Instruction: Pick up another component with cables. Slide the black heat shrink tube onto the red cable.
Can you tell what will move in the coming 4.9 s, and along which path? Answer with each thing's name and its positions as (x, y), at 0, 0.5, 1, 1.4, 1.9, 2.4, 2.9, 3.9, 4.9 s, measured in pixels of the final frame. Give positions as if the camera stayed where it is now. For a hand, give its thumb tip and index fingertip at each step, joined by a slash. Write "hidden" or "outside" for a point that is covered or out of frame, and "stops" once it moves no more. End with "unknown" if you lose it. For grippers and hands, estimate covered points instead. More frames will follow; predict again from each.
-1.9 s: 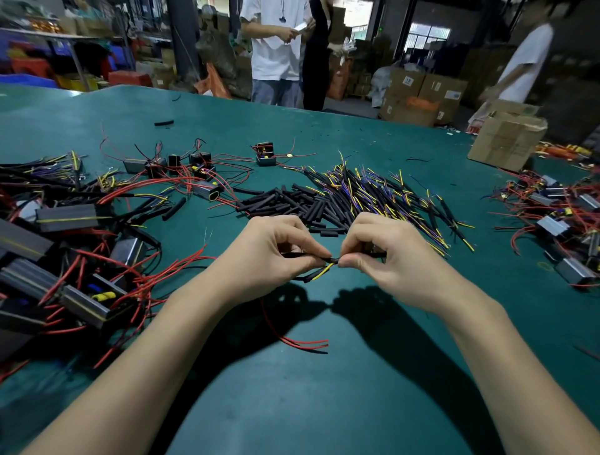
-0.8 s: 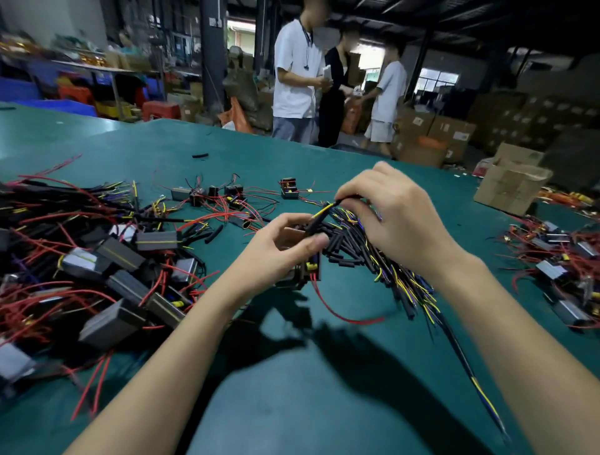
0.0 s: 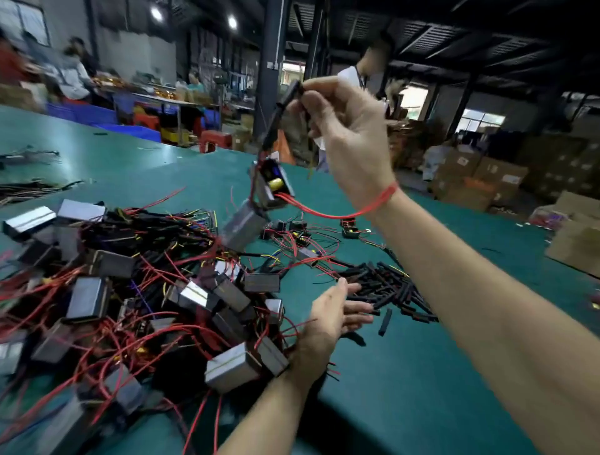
gray component assembly with red wires and sleeved cable: (258, 202) (169, 266) (158, 270) stops
black box component with yellow part and red wires: hidden hidden hidden hidden (340, 265) (341, 177) (344, 352) (355, 332) (391, 397)
right hand: (307, 105)/(300, 99) (242, 235)/(234, 237) (309, 237)/(302, 239) (298, 253)/(311, 251) (321, 243)/(324, 251) (366, 170)/(350, 174) (380, 348)/(371, 366) (355, 265)/(351, 265) (410, 336)/(395, 328)

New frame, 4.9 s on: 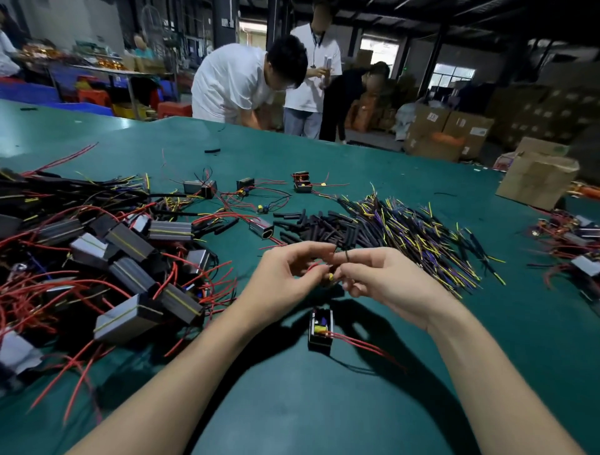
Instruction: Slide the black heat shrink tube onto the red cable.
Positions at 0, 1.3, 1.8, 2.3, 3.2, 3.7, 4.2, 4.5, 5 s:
black box component with yellow part and red wires: (321, 329) (302, 319) (299, 315) (299, 306) (298, 311) (294, 317) (295, 310) stops
short black heat shrink tube: hidden hidden hidden (348, 266) (325, 265) (324, 264) hidden hidden hidden
left hand: (325, 265)/(335, 247) (314, 243)/(331, 249) (314, 245)/(315, 253) (305, 236)/(307, 246) (313, 249)/(314, 261) (307, 243)/(308, 252) (294, 235)/(305, 241) (302, 239)/(308, 240) (303, 238)/(305, 243)
right hand: (340, 270)/(325, 265) (325, 259)/(326, 257) (343, 249)/(343, 244) (347, 265)/(341, 266) (340, 264)/(334, 260) (353, 239)/(351, 244) (342, 231)/(340, 232) (346, 217)/(348, 212) (334, 225)/(337, 225)

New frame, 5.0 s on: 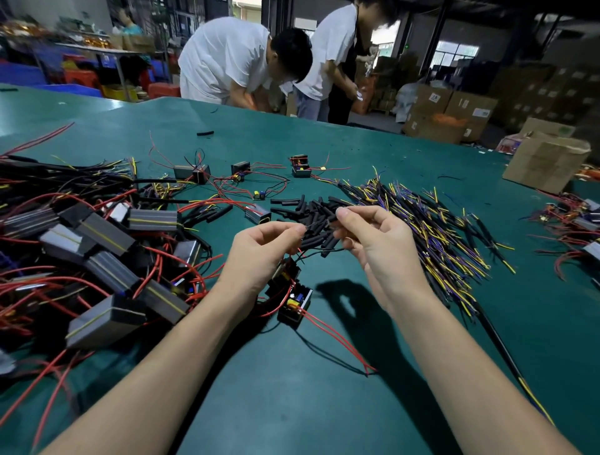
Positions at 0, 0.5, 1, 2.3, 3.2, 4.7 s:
black box component with yellow part and red wires: (294, 303) (295, 303) (295, 306) (296, 301) (296, 299) (284, 287)
short black heat shrink tube: (333, 218) (319, 229) (311, 237) (313, 235) hidden hidden
left hand: (303, 227)/(306, 232) (309, 229)/(311, 234) (316, 245)/(306, 231) (313, 240)/(314, 237) (303, 235)/(305, 240) (276, 224)/(286, 230)
right hand: (337, 213)/(341, 212) (324, 221)/(331, 221) (316, 231)/(319, 231) (314, 234)/(315, 239) (367, 204)/(362, 210) (346, 238)/(345, 228)

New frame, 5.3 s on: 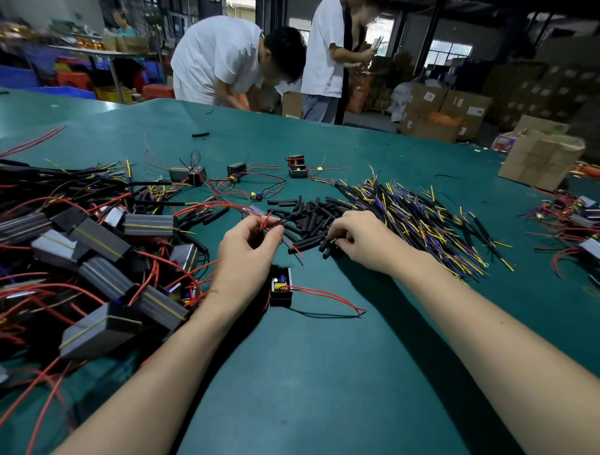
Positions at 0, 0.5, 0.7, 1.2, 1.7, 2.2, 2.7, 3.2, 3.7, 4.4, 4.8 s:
black box component with yellow part and red wires: (280, 286) (280, 285) (280, 285) (280, 286) (287, 291) (287, 291) (289, 294) (293, 294) (296, 295) (299, 302) (300, 306)
longer black heat shrink tube: hidden hidden hidden (359, 231) (372, 232) (361, 238) (342, 243) (338, 249) (335, 248) (324, 249) (321, 253)
left hand: (281, 224)/(283, 224) (279, 223)/(283, 226) (281, 224)/(284, 229) (288, 227)/(290, 233) (309, 236)/(315, 240) (310, 238)/(314, 238) (313, 241)/(317, 236) (300, 237)/(307, 246) (307, 262)/(305, 255) (315, 262)/(309, 263) (311, 263)/(307, 261)
right hand: (340, 237)/(328, 239) (360, 223)/(351, 220) (373, 229)/(364, 230) (364, 231)/(358, 226) (368, 226)/(365, 230) (358, 233)/(360, 238) (342, 238)/(346, 242) (334, 243)/(335, 248) (332, 243)/(331, 251) (334, 244)/(333, 247) (344, 238)/(342, 245)

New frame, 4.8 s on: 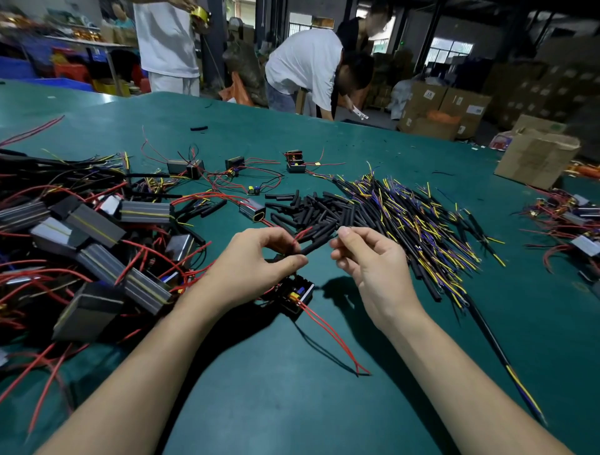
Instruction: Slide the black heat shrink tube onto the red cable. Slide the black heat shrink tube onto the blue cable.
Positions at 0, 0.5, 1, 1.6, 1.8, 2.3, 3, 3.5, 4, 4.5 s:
black box component with yellow part and red wires: (295, 296) (295, 293) (285, 294) (287, 294) (287, 293) (282, 291) (287, 294) stops
longer black heat shrink tube: (317, 244) (296, 246) hidden hidden hidden hidden (278, 237) (275, 232) (283, 239) (284, 241)
black sleeved cable with yellow and blue wires: hidden hidden (403, 228) (419, 200) (415, 202) (338, 252) (334, 256) (342, 258) (363, 260) (353, 251)
left hand: (307, 254)/(303, 252) (322, 239)/(322, 247) (307, 237)/(307, 245) (306, 234)/(308, 239) (305, 232)/(309, 235) (285, 220)/(298, 225) (312, 237)/(313, 241) (306, 229)/(307, 234) (314, 239)/(313, 247) (282, 223)/(283, 229)
right hand: (340, 230)/(338, 236) (331, 233)/(331, 240) (408, 231)/(404, 238) (421, 195)/(417, 197) (416, 194)/(410, 188) (340, 255)/(339, 263) (317, 249)/(316, 254) (325, 245)/(329, 248) (355, 214)/(355, 214) (331, 235)/(331, 239)

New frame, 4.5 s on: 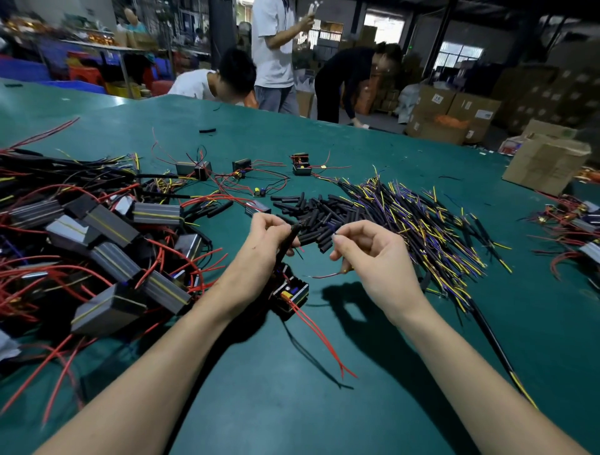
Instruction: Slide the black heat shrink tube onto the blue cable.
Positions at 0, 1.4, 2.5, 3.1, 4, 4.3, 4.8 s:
longer black heat shrink tube: (288, 242) hidden (303, 253) (300, 251) (300, 251) hidden hidden
black sleeved cable with yellow and blue wires: (356, 253) (353, 254) (352, 257) (362, 269) (359, 268) (357, 263) (365, 277)
left hand: (286, 224)/(288, 230) (317, 233)/(317, 236) (304, 221)/(298, 222) (326, 243)/(322, 234) (327, 237)/(318, 244) (325, 238)/(316, 255) (330, 255)/(326, 253)
right hand: (334, 237)/(334, 241) (328, 242)/(330, 245) (325, 241)/(321, 242) (336, 239)/(332, 241) (331, 239)/(331, 244) (331, 249)/(332, 252) (337, 248)/(339, 259)

